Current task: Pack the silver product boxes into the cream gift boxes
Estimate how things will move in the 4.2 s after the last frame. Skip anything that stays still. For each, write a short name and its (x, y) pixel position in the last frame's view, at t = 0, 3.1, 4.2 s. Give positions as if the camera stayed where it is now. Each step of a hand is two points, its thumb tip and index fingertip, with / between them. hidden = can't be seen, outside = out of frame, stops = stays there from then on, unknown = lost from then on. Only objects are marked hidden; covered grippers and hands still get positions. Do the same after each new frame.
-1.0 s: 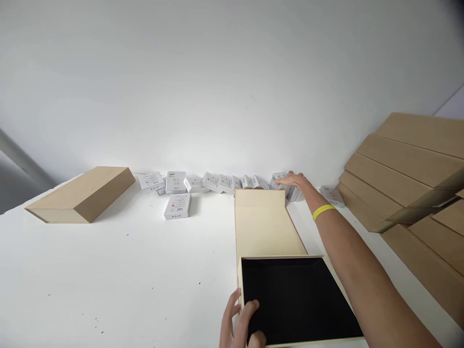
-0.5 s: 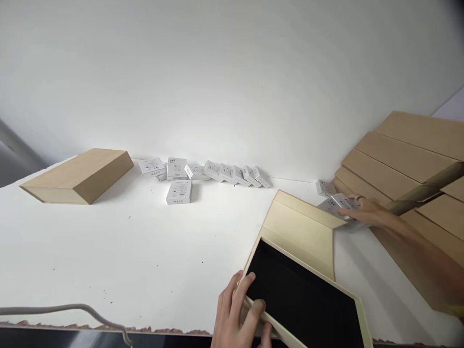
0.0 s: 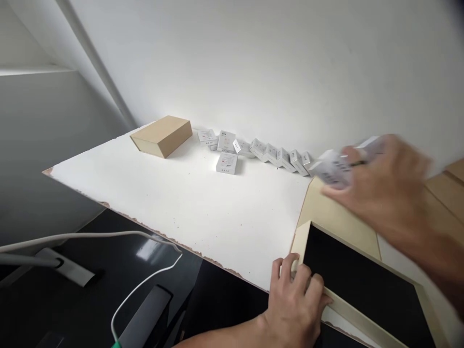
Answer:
open cream gift box: (355, 261) (331, 244) (328, 246)
silver product box: hidden (273, 182) (273, 169)
left hand: (327, 289)/(319, 285) (287, 280)/(291, 266) (286, 281)/(290, 266)

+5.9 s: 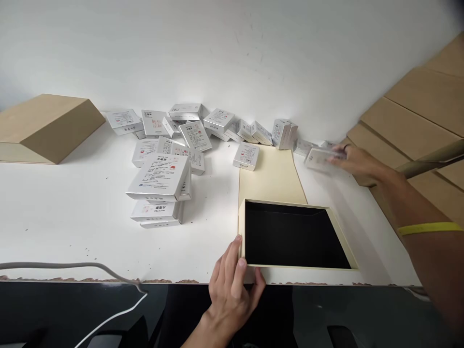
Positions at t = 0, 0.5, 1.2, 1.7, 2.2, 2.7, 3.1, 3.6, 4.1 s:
open cream gift box: (284, 215) (289, 216) (281, 218) (277, 221) (278, 233) stops
silver product box: (159, 177) (159, 177) (159, 177) (159, 177) (159, 177) (163, 184) (208, 195) (314, 269) (284, 245)
silver product box: (246, 156) (247, 156) (242, 157) (249, 128) stops
silver product box: (323, 159) (325, 145) stops
left hand: (247, 262)/(243, 262) (248, 261)/(245, 264) (248, 270)/(248, 256) (251, 275)/(247, 259) (258, 280)/(235, 259) (259, 283)/(241, 263) (253, 297)/(230, 272) (298, 302)/(306, 246) (308, 296)/(296, 240)
right hand: (330, 156)/(335, 146) (249, 171)/(251, 139) (241, 166)/(236, 140) (236, 149)/(240, 146) (184, 180)/(190, 148) (168, 215)/(156, 155) (219, 224)/(191, 158) (285, 267)/(377, 282) (359, 315)/(359, 254)

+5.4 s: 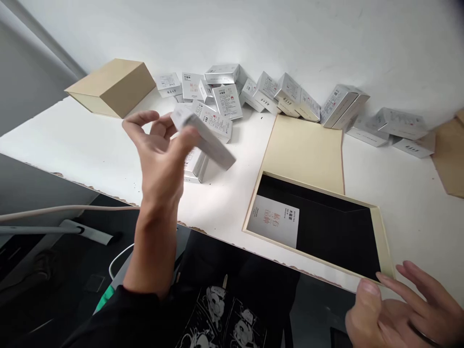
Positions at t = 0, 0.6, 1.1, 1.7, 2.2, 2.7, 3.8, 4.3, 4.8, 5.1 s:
open cream gift box: (310, 201) (312, 200) (317, 194) (316, 196) (317, 196) (309, 200) (319, 167) (319, 167) (313, 186) (310, 198)
silver product box: (204, 136) (284, 212) (294, 214) (293, 227) (295, 223) (278, 219) stops
silver product box: (193, 162) (193, 162) (193, 162) (193, 162) (193, 162) (179, 156) (338, 239) stops
silver product box: (194, 177) (194, 177) (194, 177) (194, 177) (194, 177) (194, 177) (194, 177) (187, 164) (234, 186) (240, 168)
left hand: (197, 130)/(175, 115) (351, 231)/(330, 216) (288, 227)/(285, 209) (280, 269)/(317, 224) (310, 265)/(319, 219) (199, 166)/(158, 144) (375, 278)/(368, 219) (202, 179)/(169, 163) (233, 215)/(225, 168) (230, 185)/(220, 161)

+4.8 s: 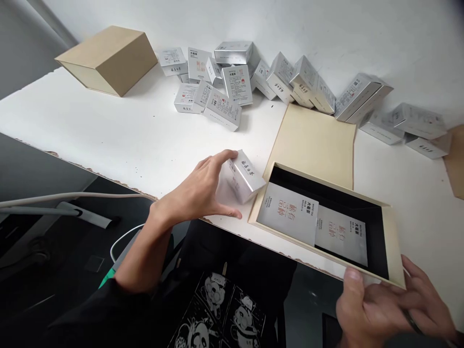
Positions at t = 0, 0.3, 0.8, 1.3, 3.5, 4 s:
open cream gift box: (331, 180) (326, 192) (336, 189) (340, 188) (317, 179) (317, 171)
silver product box: (243, 176) (253, 158) (324, 217) (372, 234) (353, 230) (353, 230)
left hand: (239, 205)/(236, 156) (238, 175)/(230, 148) (316, 199)/(319, 194) (324, 280)/(346, 210) (271, 233)/(279, 226) (270, 232)/(276, 227)

